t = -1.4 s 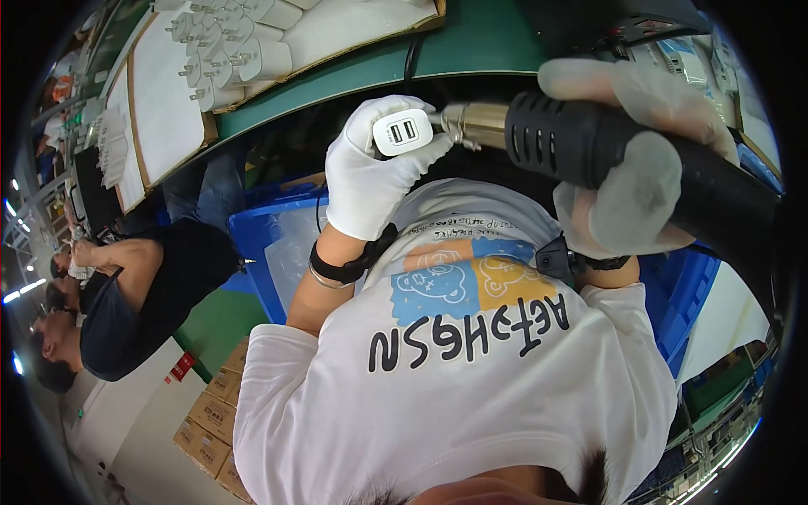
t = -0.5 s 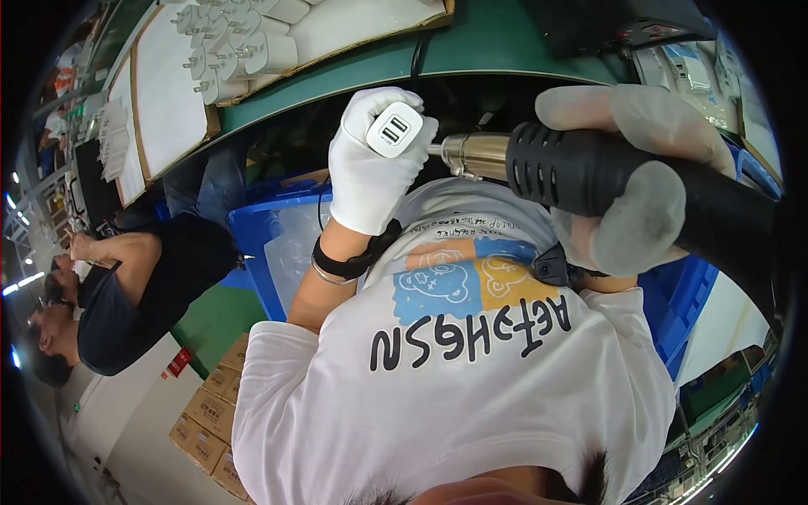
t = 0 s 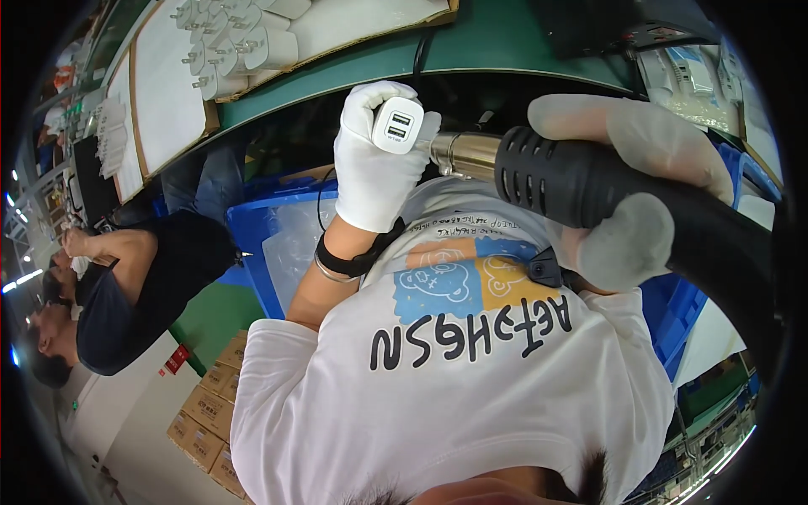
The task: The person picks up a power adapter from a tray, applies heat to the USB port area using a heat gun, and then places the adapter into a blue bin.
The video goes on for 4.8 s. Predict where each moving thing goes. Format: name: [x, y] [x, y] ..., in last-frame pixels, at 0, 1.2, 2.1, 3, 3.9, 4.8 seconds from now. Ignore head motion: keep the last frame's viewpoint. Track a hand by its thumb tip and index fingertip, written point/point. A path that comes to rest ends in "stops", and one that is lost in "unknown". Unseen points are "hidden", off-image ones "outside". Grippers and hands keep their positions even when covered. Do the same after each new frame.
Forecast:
black heat gun with metal nozzle: [581, 182] [578, 175] [587, 167] [586, 156] [569, 160] [556, 156]
left hand: [435, 122]/[402, 95] [430, 126]/[398, 90] [432, 127]/[401, 94] [425, 131]/[399, 93] [430, 119]/[389, 86] [437, 124]/[394, 86]
right hand: [583, 209]/[631, 95] [557, 231]/[610, 122] [558, 196]/[601, 128] [524, 177]/[556, 120] [571, 173]/[576, 120] [598, 145]/[588, 99]

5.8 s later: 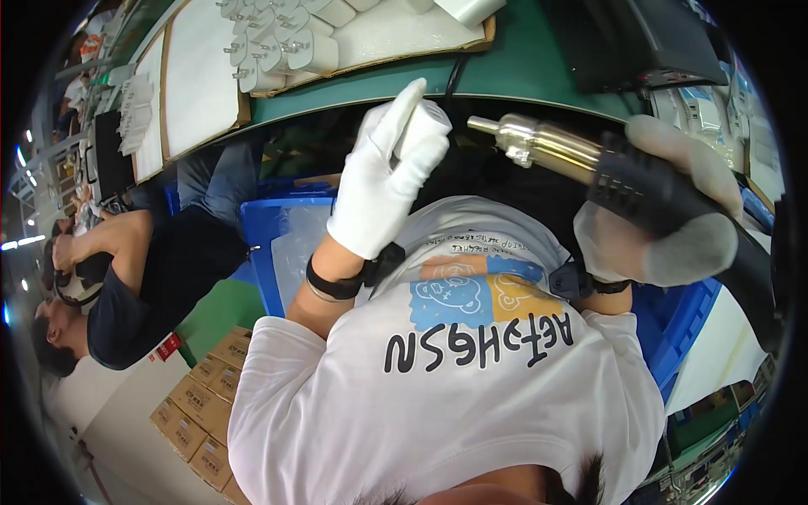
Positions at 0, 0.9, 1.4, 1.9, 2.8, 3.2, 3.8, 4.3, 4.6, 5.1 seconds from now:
black heat gun with metal nozzle: [644, 192] [683, 187] [699, 223] [740, 242] [729, 253] [710, 261] [639, 245] [618, 236] [641, 227] [621, 227]
white dual-USB power adapter: [423, 129] [156, 29] hidden hidden hidden hidden hidden hidden hidden hidden
white dual-USB power adapter: [471, 6] [471, 6] [471, 6] [442, 16] [394, 36] [423, 129] [446, 144] [453, 144] [436, 149] [435, 152]
left hand: [434, 127]/[428, 102] [171, 32]/[154, 16] outside outside [400, 65]/[393, 8] [471, 163]/[443, 97] [483, 172]/[464, 115] [477, 167]/[467, 114] [477, 168]/[462, 120] [473, 156]/[461, 131]
right hand: [689, 209]/[661, 124] [718, 250]/[708, 150] [716, 274]/[728, 188] [751, 332]/[759, 206] [740, 326]/[746, 226] [724, 298]/[712, 187] [671, 292]/[651, 189] [647, 286]/[623, 194] [667, 250]/[634, 164] [654, 265]/[646, 171]

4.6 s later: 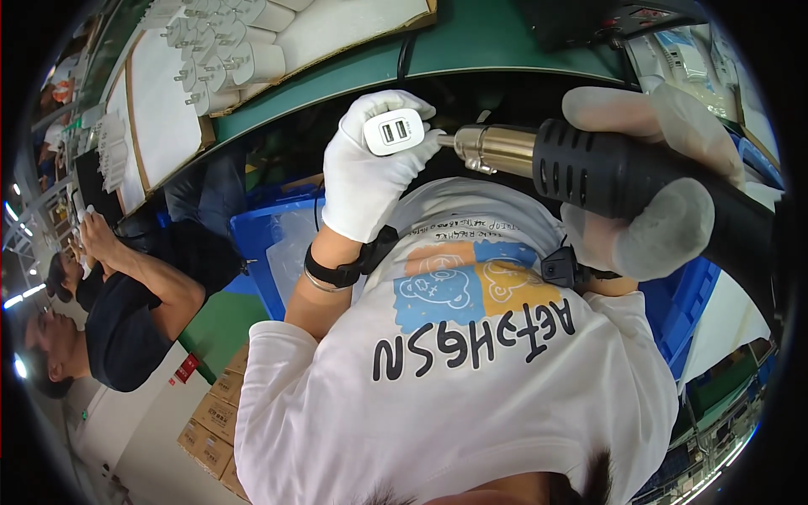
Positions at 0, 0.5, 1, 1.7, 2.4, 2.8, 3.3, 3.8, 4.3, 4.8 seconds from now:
black heat gun with metal nozzle: [619, 175] [589, 178] [581, 176] [564, 186] [573, 177] [561, 169] [564, 187] [571, 181] [568, 192] [562, 172]
left hand: [441, 144]/[416, 97] [436, 133]/[417, 108] [436, 133]/[405, 105] [427, 134]/[386, 102] [425, 135]/[383, 101] [421, 135]/[382, 100] [431, 136]/[386, 103] [427, 139]/[388, 101] stops
right hand: [652, 198]/[601, 106] [635, 218]/[614, 109] [594, 234]/[606, 90] [559, 228]/[579, 89] [570, 234]/[592, 110] [548, 242]/[561, 99] [560, 261]/[568, 104] [561, 216]/[555, 136] [547, 220]/[547, 119] [578, 251]/[608, 118]

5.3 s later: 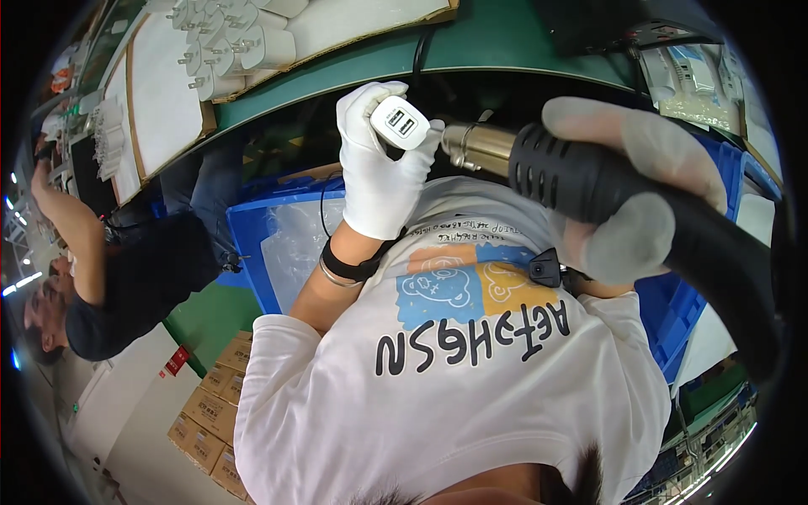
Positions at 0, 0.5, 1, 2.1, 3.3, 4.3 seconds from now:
black heat gun with metal nozzle: [593, 182] [595, 178] [613, 174] [646, 188] [676, 172] [694, 217]
white dual-USB power adapter: [268, 47] [268, 47] [268, 47] [268, 47] [268, 47] [283, 4]
right hand: [611, 237]/[627, 106] [649, 206]/[637, 109] [683, 196]/[649, 121] [727, 233]/[698, 140] [726, 210]/[701, 123] [731, 249]/[733, 164]

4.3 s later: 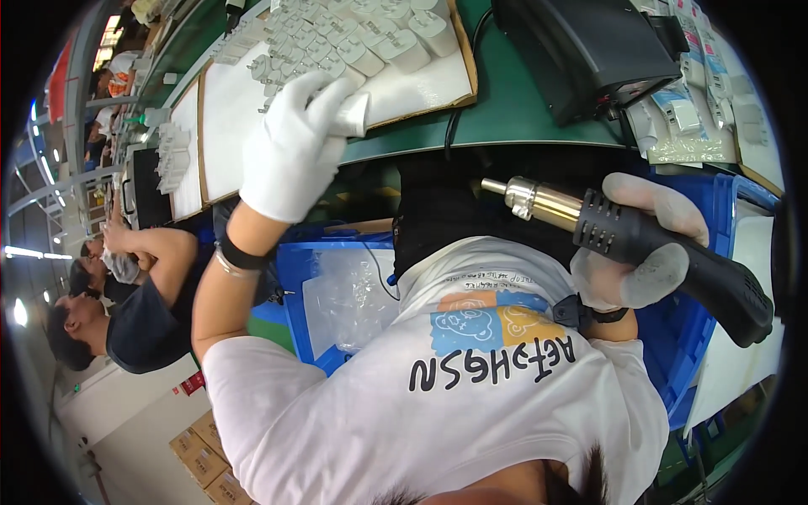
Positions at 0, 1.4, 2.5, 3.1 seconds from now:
black heat gun with metal nozzle: [634, 236] [596, 220] [576, 215] [566, 206]
white dual-USB power adapter: [350, 115] [444, 200] stops
left hand: [335, 118]/[342, 107] [474, 210]/[458, 181] stops
right hand: [667, 252]/[674, 183] [629, 230]/[597, 166] [639, 234]/[603, 149] [561, 195]/[561, 132]

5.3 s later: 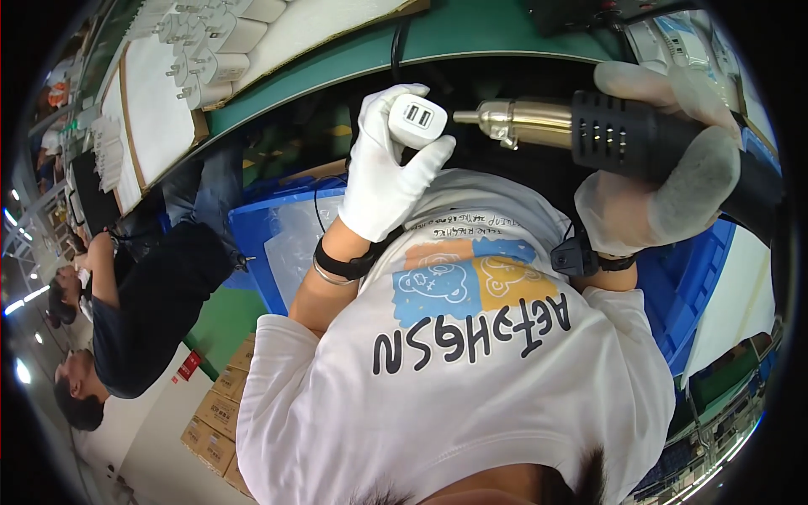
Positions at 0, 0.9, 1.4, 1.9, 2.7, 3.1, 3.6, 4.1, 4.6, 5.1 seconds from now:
black heat gun with metal nozzle: [651, 141] [601, 133] [585, 121] [581, 123] [596, 125] [607, 146] [571, 169] [561, 159] [568, 155] [587, 168]
white dual-USB power adapter: [417, 120] [404, 129] [405, 129] [406, 128] [406, 128] [395, 125] stops
left hand: [451, 149]/[420, 98] [444, 139]/[416, 102] [444, 139]/[417, 103] [444, 138]/[418, 105] [442, 138]/[417, 103] [435, 132]/[414, 99] [435, 129]/[407, 101] [432, 127]/[407, 100] [427, 126]/[400, 99] [423, 124]/[397, 96]
right hand: [732, 154]/[648, 68] [619, 136]/[611, 33] [598, 129]/[632, 55] [628, 169]/[642, 113] [643, 122]/[581, 54] [633, 122]/[606, 46] [550, 201]/[587, 77] [543, 186]/[594, 73] [557, 186]/[614, 81] [540, 180]/[571, 79]

